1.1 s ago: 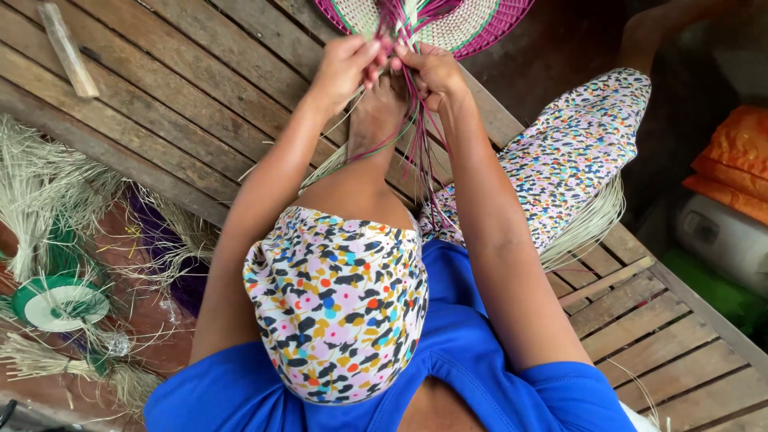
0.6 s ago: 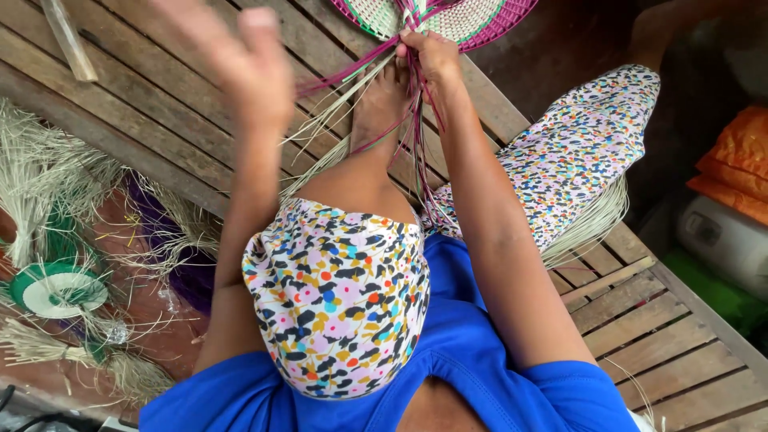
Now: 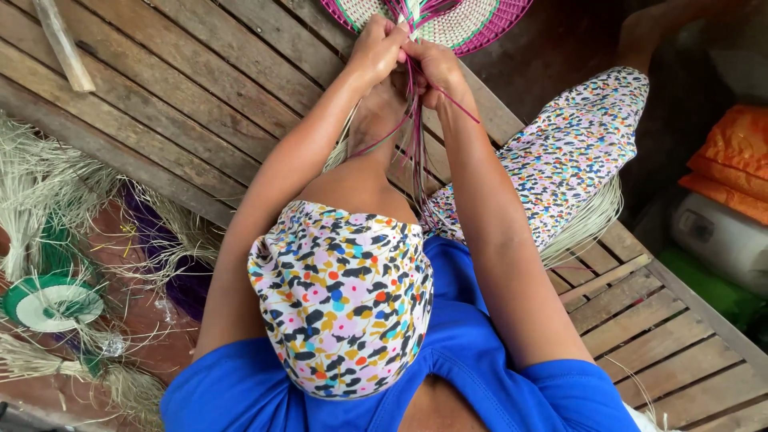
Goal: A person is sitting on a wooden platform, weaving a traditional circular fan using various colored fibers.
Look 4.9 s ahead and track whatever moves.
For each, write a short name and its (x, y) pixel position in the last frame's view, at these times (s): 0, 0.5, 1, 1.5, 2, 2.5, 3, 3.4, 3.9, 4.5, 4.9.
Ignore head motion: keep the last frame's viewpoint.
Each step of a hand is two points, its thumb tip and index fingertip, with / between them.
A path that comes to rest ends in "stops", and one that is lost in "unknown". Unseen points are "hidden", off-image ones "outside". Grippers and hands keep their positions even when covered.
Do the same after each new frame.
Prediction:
left hand: (404, 26)/(397, 38) (406, 37)/(409, 43) (404, 42)/(408, 50) (403, 48)/(406, 55) (406, 41)/(406, 58) (402, 40)/(395, 53) (405, 39)/(407, 54) (404, 39)/(406, 57) (407, 42)/(395, 61) (406, 56)/(404, 62) (408, 53)/(404, 59)
right hand: (405, 42)/(408, 61) (465, 226)/(476, 216) (419, 64)/(411, 55) (416, 72)/(423, 83) outside/(421, 9) (413, 37)/(429, 63) (437, 42)/(429, 48) (424, 60)/(429, 73) (429, 55)/(438, 67) (375, 109)/(390, 104) (418, 31)/(422, 48)

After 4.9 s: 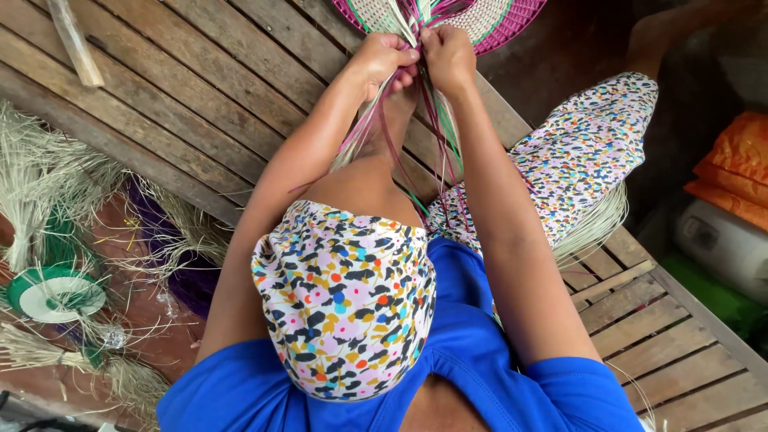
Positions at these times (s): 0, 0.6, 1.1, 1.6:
right hand: (427, 32)/(431, 49) (410, 38)/(405, 11) (430, 71)/(434, 65) (440, 56)/(440, 67)

